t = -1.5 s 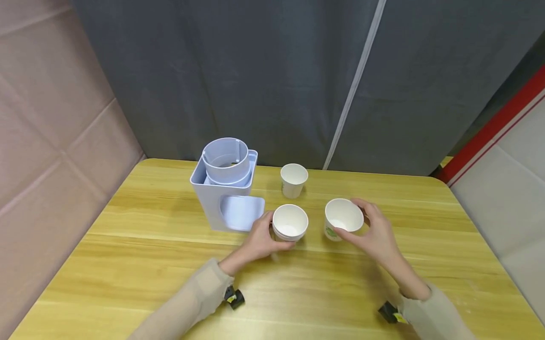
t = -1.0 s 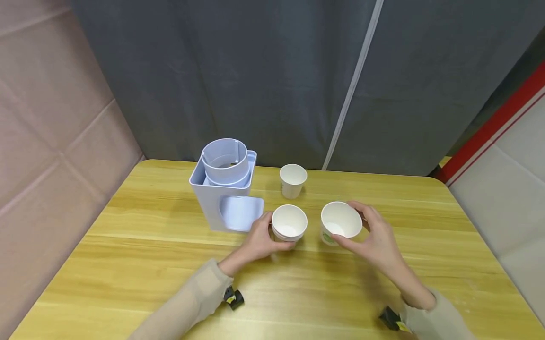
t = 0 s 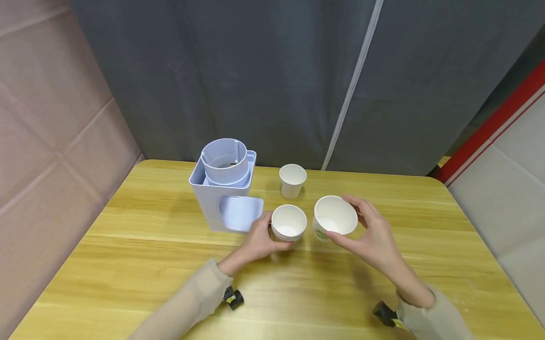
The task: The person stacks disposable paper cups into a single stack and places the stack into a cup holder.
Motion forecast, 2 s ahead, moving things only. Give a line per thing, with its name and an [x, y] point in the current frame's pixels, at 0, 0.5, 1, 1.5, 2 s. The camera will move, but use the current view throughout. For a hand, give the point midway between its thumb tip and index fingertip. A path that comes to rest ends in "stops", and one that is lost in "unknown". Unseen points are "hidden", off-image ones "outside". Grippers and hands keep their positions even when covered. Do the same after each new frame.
white paper cup with green print: [334, 217] [331, 214] [328, 209] [312, 203] hidden
right hand: [337, 218] [335, 215] [331, 210] [314, 203] unknown

